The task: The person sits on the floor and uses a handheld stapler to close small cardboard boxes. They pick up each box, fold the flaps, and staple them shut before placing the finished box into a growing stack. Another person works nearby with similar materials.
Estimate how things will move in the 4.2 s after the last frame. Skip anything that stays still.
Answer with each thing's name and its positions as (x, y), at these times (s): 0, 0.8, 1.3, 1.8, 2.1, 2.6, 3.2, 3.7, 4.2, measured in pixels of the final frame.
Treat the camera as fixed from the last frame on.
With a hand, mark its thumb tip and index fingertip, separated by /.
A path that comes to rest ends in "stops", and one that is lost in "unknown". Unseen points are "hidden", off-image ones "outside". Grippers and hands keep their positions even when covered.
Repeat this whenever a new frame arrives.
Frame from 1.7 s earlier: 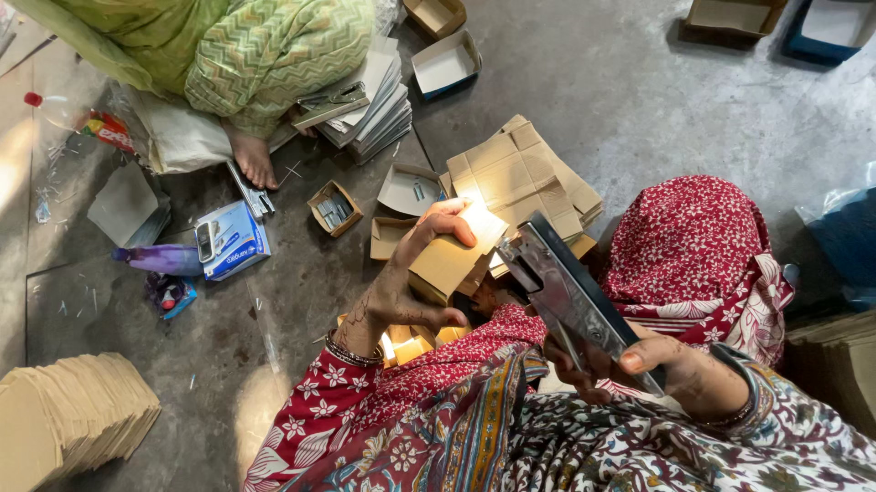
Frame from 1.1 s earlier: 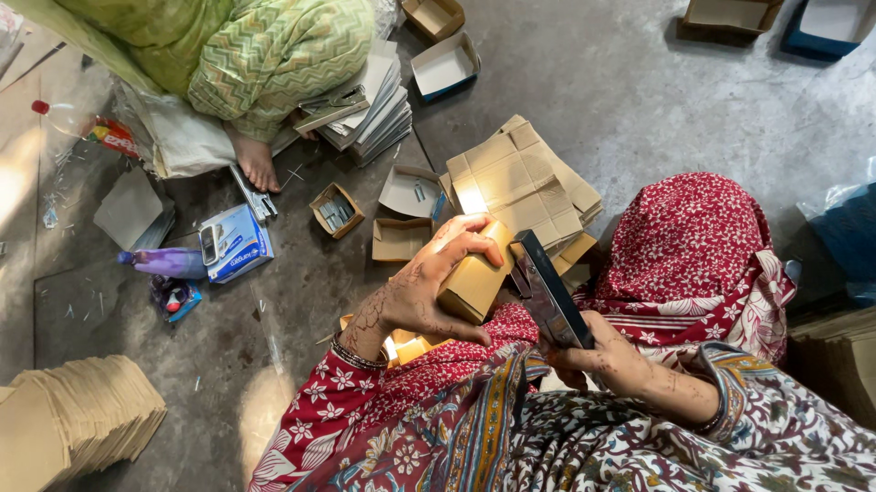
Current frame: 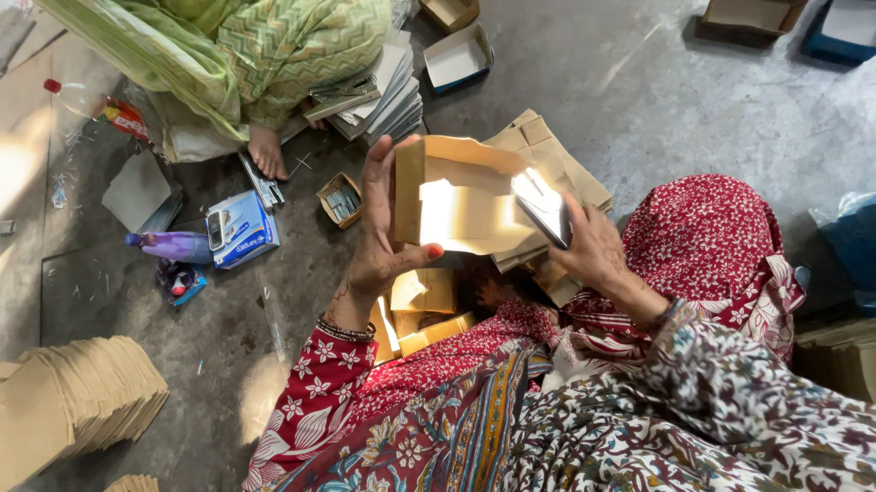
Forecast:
metal plier stapler: (542, 209) (532, 187) (532, 187) (532, 187) (532, 187) (530, 203) (557, 208) (568, 280) (553, 282)
brown cardboard box: (463, 195) (530, 284) (503, 271) (504, 287) (513, 289) (471, 259) (441, 239) (480, 239) (491, 257)
left hand: (442, 254)/(387, 138) (492, 277)/(531, 231) (464, 241)/(481, 199) (490, 223)/(500, 202) (470, 242)/(518, 241) (416, 239)/(454, 192) (448, 295)/(444, 207) (484, 315)/(480, 227) (495, 329)/(504, 246)
right hand: (550, 250)/(564, 193) (549, 252)/(531, 243) (531, 257)/(522, 207) (519, 237)/(518, 222) (517, 231)/(514, 215) (534, 243)/(558, 182) (583, 219)/(554, 227) (600, 326)/(540, 303) (548, 347)/(544, 341)

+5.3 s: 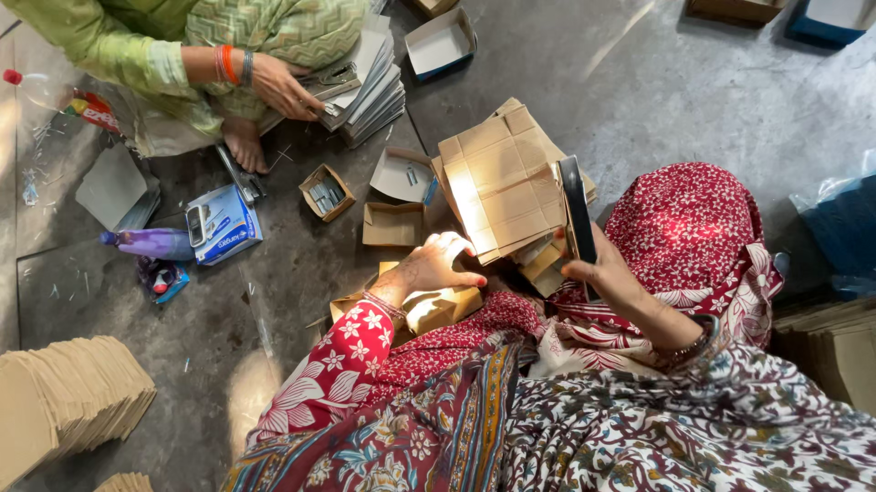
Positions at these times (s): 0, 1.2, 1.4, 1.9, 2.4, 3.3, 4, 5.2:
metal plier stapler: (576, 216) (553, 185) (548, 183) (534, 175) (512, 163) (512, 163) (525, 174) (540, 259)
brown cardboard box: (502, 184) (468, 171) (509, 196) (517, 253) (512, 254) (498, 270) (426, 239) (464, 240)
left hand: (479, 285)/(470, 255) (415, 180)/(415, 169) (461, 204)/(453, 176) (451, 202)/(455, 185) (467, 194)/(477, 162) (459, 223)/(503, 185) (398, 266)/(436, 196) (480, 307)/(484, 232)
right hand: (563, 271)/(559, 231) (536, 185)/(543, 157) (594, 166)/(575, 140) (564, 201)/(557, 168) (521, 225)/(527, 173) (524, 209)/(518, 186) (546, 208)/(561, 164) (546, 325)/(546, 323)

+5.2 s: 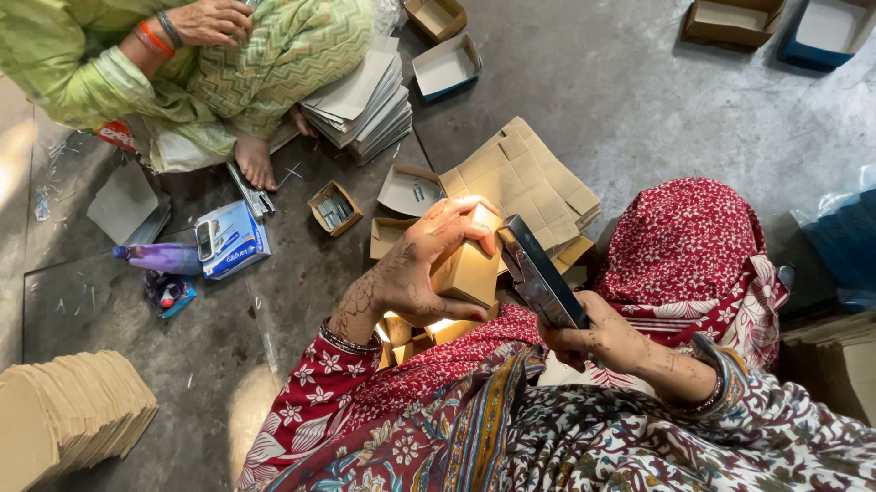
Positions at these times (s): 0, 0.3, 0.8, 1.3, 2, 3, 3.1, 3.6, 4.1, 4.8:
metal plier stapler: (542, 275) (538, 300) (537, 332) (536, 337) hidden (524, 178) (524, 178) (524, 178) (524, 178) (529, 196)
brown cardboard box: (468, 257) (460, 255) (476, 260) (486, 267) (475, 172) (496, 253) (493, 250) (490, 270) (496, 272) (459, 261)
left hand: (484, 323)/(487, 249) (478, 309)/(481, 239) (486, 322)/(495, 249) (491, 330)/(506, 260) (438, 250)/(388, 135) (448, 232)/(488, 206) (448, 225)/(479, 198) (462, 222)/(464, 187) (479, 229)/(492, 185) (412, 229)/(439, 226)
right hand: (550, 341)/(550, 339) (557, 372)/(526, 342) (555, 401)/(525, 365) (537, 397)/(530, 374) (537, 188)/(543, 168) (569, 197)/(523, 196) (558, 214)/(520, 188) (501, 248)/(500, 214) (524, 220)/(528, 207) (536, 232)/(538, 181)

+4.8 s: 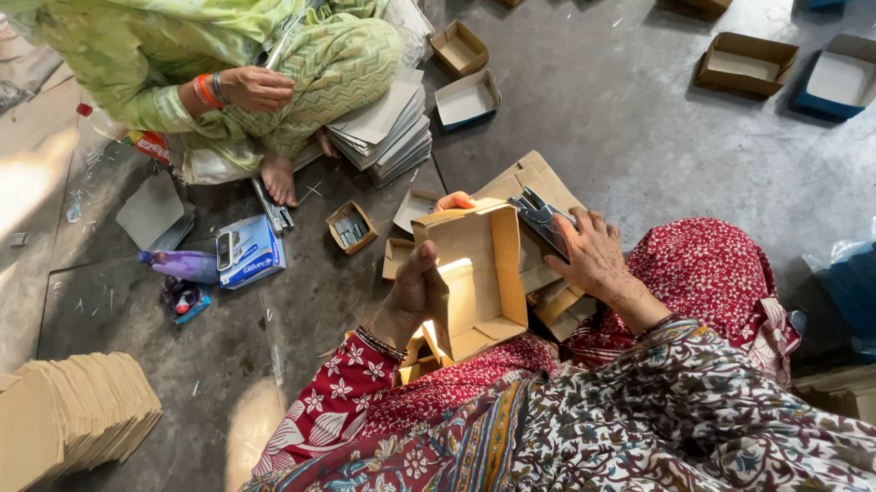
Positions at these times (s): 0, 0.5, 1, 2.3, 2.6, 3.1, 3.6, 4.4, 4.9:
metal plier stapler: (542, 221) (553, 221) (577, 312) (565, 303) (554, 304) (547, 349) (547, 352) (567, 222) (537, 206)
brown cardboard box: (471, 280) (454, 270) (475, 264) (489, 278) (489, 279) (493, 280) (497, 285) (461, 285) (442, 285)
brown cardboard box: (527, 198) (527, 198) (527, 198) (527, 198) (527, 198) (527, 198) (527, 198) (508, 237) (503, 249)
left hand: (428, 247)/(454, 246) (448, 312)/(457, 230) (476, 339)/(487, 255) (495, 345)/(509, 267) (496, 342)/(510, 259) (493, 340)/(510, 267) (500, 351)/(515, 273) (497, 293)/(485, 267) (486, 259)/(467, 239)
right hand: (547, 256)/(552, 207) (569, 249)/(558, 246) (614, 373)/(545, 347) (588, 376)/(559, 354) (559, 369)/(550, 359) (565, 412)/(538, 382) (553, 419)/(540, 397) (558, 256)/(555, 228) (534, 230)/(539, 222)

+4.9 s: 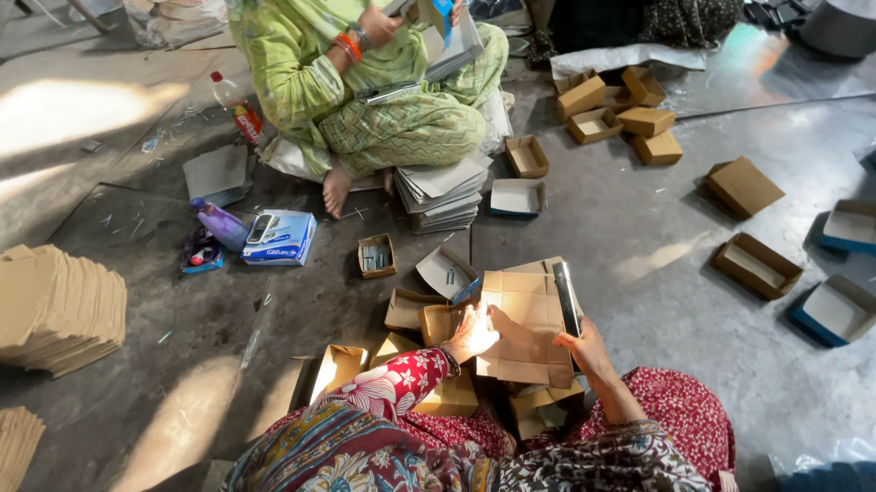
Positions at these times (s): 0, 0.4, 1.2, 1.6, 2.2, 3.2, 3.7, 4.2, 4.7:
metal plier stapler: (567, 303) (587, 312) hidden hidden (623, 299) (572, 303) (591, 310) (674, 422) (651, 420)
brown cardboard box: (524, 325) (528, 296) (579, 352) (602, 391) (628, 402) (537, 354) (556, 349) (588, 345) (594, 359)
left hand: (500, 332)/(490, 308) (518, 276)/(511, 266) (543, 303)/(554, 277) (595, 323)/(607, 321) (668, 340)/(684, 321) (532, 321)/(540, 292) (549, 360)/(557, 309) (577, 413)/(597, 337) (578, 428)/(609, 355)
right hand: (555, 324)/(561, 320) (566, 330)/(568, 318) (647, 329)/(659, 302) (664, 353)/(662, 335) (663, 349)/(684, 337) (577, 350)/(592, 309) (595, 332)/(588, 333) outside/(613, 439) outside/(597, 449)

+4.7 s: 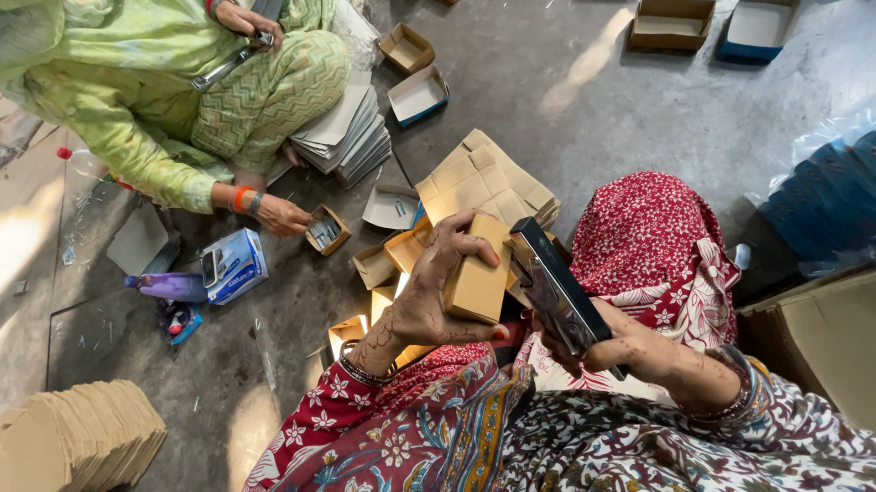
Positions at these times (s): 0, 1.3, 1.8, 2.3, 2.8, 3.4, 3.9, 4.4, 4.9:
metal plier stapler: (560, 291) (550, 346) (517, 230) (500, 219) (475, 202) (475, 202) (475, 202) (475, 202) (500, 201)
brown cardboard box: (478, 269) (490, 279) (423, 219) (489, 211) (511, 277) (483, 281) (484, 297) (462, 295) (454, 299)
left hand: (501, 337)/(493, 255) (507, 349)/(503, 268) (472, 262)/(412, 190) (466, 280)/(403, 177) (493, 265)/(509, 204) (446, 244)/(453, 202) (469, 239)/(477, 210) (418, 255)/(459, 223) (420, 305)/(455, 240)
right hand: (592, 362)/(546, 331) (567, 409)/(547, 381) (519, 267)/(532, 212) (557, 179)/(523, 191) (548, 232)/(530, 223) (514, 255)/(496, 210) (501, 241)/(500, 227) (506, 204)/(493, 181) (517, 226)/(527, 188)

